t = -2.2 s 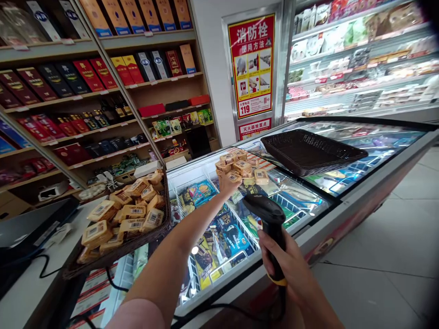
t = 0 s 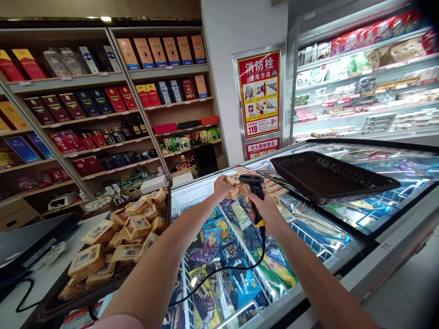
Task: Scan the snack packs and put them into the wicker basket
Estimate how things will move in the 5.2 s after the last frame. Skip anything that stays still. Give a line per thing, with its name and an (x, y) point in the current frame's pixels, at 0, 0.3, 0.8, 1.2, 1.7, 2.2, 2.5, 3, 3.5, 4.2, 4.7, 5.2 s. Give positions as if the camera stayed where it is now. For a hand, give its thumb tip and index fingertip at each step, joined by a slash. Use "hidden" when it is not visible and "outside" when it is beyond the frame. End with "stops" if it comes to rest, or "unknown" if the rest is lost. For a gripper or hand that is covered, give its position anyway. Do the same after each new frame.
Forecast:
black and yellow barcode scanner: (254, 192) (240, 203) (163, 248) (155, 256) (250, 213) (282, 202) (276, 206) (186, 250) (155, 267) (249, 228) (272, 217) (215, 240)
tan snack pack: (232, 182) (218, 183) (147, 210) (113, 237) hidden hidden hidden hidden hidden hidden hidden hidden
tan snack pack: hidden hidden hidden hidden hidden (251, 187) (242, 195) (167, 222) (126, 251) hidden hidden hidden
tan snack pack: hidden hidden hidden hidden hidden hidden hidden hidden hidden (231, 191) (233, 187) (185, 220)
left hand: (236, 188)/(230, 177) (216, 192)/(215, 178) (145, 223)/(139, 205) (123, 240)/(109, 233) (210, 199)/(206, 190) (262, 195)/(249, 184) (243, 209)/(242, 185) (165, 241)/(174, 210) (120, 274)/(142, 231) (215, 205)/(213, 194) (236, 194)/(228, 180) (183, 234)/(196, 208)
right hand: (244, 189)/(253, 197) (225, 203)/(237, 209) (139, 261)/(167, 259) (133, 271)/(156, 267) (236, 214)/(247, 219) (271, 200)/(276, 207) (265, 208)/(272, 215) (166, 272)/(185, 262) (134, 297)/(163, 285) (238, 237)/(247, 238) (261, 221)/(267, 227) (199, 260)/(214, 254)

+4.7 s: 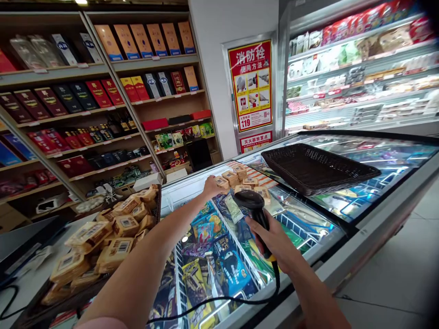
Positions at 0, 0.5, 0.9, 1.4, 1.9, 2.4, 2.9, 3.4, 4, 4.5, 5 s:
black and yellow barcode scanner: (256, 212) (195, 239) (121, 285) (127, 288) (207, 240) (270, 217) (234, 229) (148, 269) (176, 250) (188, 242) (189, 240)
tan snack pack: (222, 183) (169, 220) (111, 255) (63, 290) hidden hidden hidden hidden hidden hidden hidden
tan snack pack: hidden hidden hidden hidden hidden (242, 190) (204, 203) (150, 222) (149, 210) (146, 200) hidden
left hand: (225, 190)/(218, 176) (169, 233)/(182, 207) (121, 268)/(136, 230) (74, 309)/(94, 252) (176, 218)/(178, 204) (245, 199)/(244, 186) (201, 213)/(201, 198) (149, 234)/(148, 217) (152, 200)/(143, 201) (155, 200)/(142, 197) (162, 206)/(150, 206)
right hand: (245, 217)/(251, 222) (176, 262)/(194, 253) outside/(126, 300) outside/(136, 305) (192, 257)/(207, 254) (260, 220)/(265, 225) (219, 238)/(232, 242) (121, 296)/(154, 285) (157, 267)/(179, 266) (172, 255)/(188, 255) (173, 255)/(189, 253)

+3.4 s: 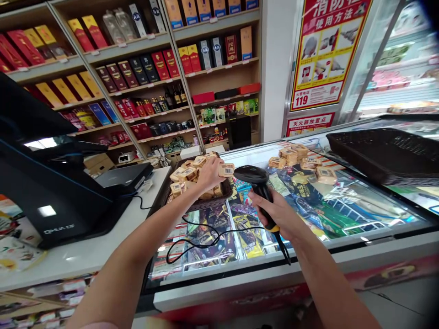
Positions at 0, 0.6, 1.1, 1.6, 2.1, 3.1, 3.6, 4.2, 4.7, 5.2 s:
black and yellow barcode scanner: (258, 186) (266, 184) (272, 182) (272, 181) (305, 176) (274, 191) (269, 205) (290, 204) (343, 198) (380, 202)
tan snack pack: (226, 170) (216, 164) (213, 157) hidden hidden hidden hidden hidden hidden hidden
tan snack pack: (277, 163) (277, 163) (277, 163) (277, 163) (277, 163) (231, 181) (220, 182) hidden hidden hidden
tan snack pack: (327, 175) (327, 175) (327, 175) (327, 175) (327, 175) (327, 175) (327, 175) (327, 175) (327, 175) (314, 168)
left hand: (224, 178)/(225, 166) (219, 157)/(211, 157) (221, 158)/(210, 154) (226, 163)/(215, 162) (266, 162)/(257, 155) (227, 192)/(240, 174) (213, 193)/(225, 170) unknown
right hand: (249, 193)/(256, 198) (257, 189)/(264, 196) (265, 186)/(268, 192) (264, 186)/(268, 192) (295, 174)/(296, 183) (267, 201)/(271, 205) (259, 220)/(264, 219) (282, 216)/(284, 220) (336, 200)/(329, 208) (367, 201)/(357, 207)

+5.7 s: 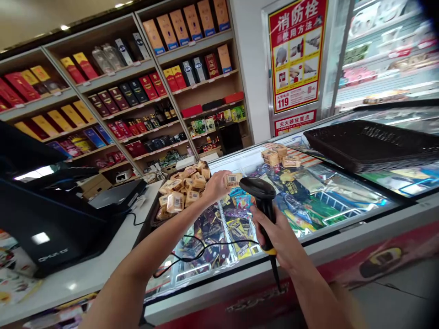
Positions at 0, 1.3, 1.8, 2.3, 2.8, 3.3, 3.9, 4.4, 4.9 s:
black and yellow barcode scanner: (261, 200) (271, 199) (306, 190) (305, 194) (248, 210) (239, 219) (254, 207) (299, 198) (309, 198)
tan snack pack: hidden hidden (267, 154) (261, 157) (219, 185) (197, 173) (192, 167) hidden hidden
left hand: (227, 189)/(232, 174) (225, 178)/(219, 168) (276, 159)/(265, 154) (265, 166)/(261, 151) (216, 197)/(225, 174) (198, 185)/(194, 165) (203, 165)/(196, 160) (270, 161)/(262, 150) (272, 174)/(269, 164)
right hand: (250, 206)/(256, 210) (260, 204)/(264, 209) (296, 191)/(295, 198) (294, 195)/(297, 204) (237, 221)/(246, 223) (226, 230)/(236, 228) (244, 214)/(250, 218) (291, 200)/(288, 207) (299, 199)/(299, 207)

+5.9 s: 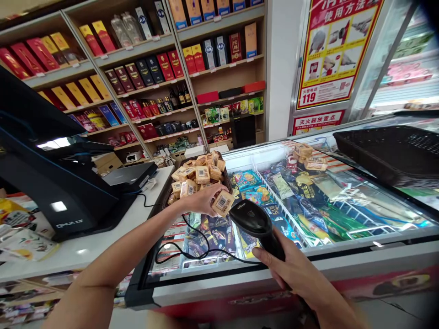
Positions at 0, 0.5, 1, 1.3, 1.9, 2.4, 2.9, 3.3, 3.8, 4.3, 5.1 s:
black and yellow barcode scanner: (259, 228) (257, 225) (318, 208) (356, 213) (335, 214) (276, 221) (271, 220) (292, 209) (336, 204) (329, 204) (273, 233)
tan snack pack: (222, 202) (196, 162) hidden hidden hidden hidden hidden hidden hidden hidden hidden
tan snack pack: (316, 164) (316, 164) (316, 164) (313, 157) (278, 174) (234, 190) (195, 158) hidden hidden hidden hidden
tan snack pack: hidden hidden hidden hidden hidden hidden hidden hidden (304, 149) (300, 149) (233, 204)
left hand: (217, 215)/(228, 193) (205, 160)/(196, 157) (277, 157)/(272, 151) (315, 163)/(311, 151) (278, 184)/(279, 169) (233, 200)/(234, 184) (201, 164)/(194, 155) (221, 151)/(217, 147) (299, 155)/(287, 146) (304, 159)/(296, 145) (229, 220)/(240, 193)
right hand: (250, 245)/(253, 237) (249, 237)/(252, 233) (310, 212)/(304, 220) (348, 213)/(333, 222) (324, 213)/(317, 219) (262, 227)/(263, 231) (258, 226)/(260, 234) (282, 213)/(282, 225) (328, 206)/(318, 215) (322, 204)/(314, 213) (263, 248)/(266, 248)

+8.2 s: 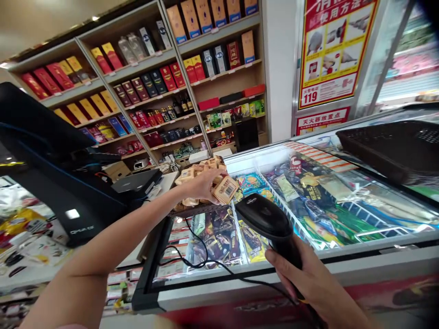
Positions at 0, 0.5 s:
black and yellow barcode scanner: (274, 229) (249, 232)
tan snack pack: (226, 189) (206, 193)
left hand: (220, 204)/(230, 178) (200, 208)/(207, 180)
right hand: (262, 249)/(267, 247) (233, 249)/(242, 243)

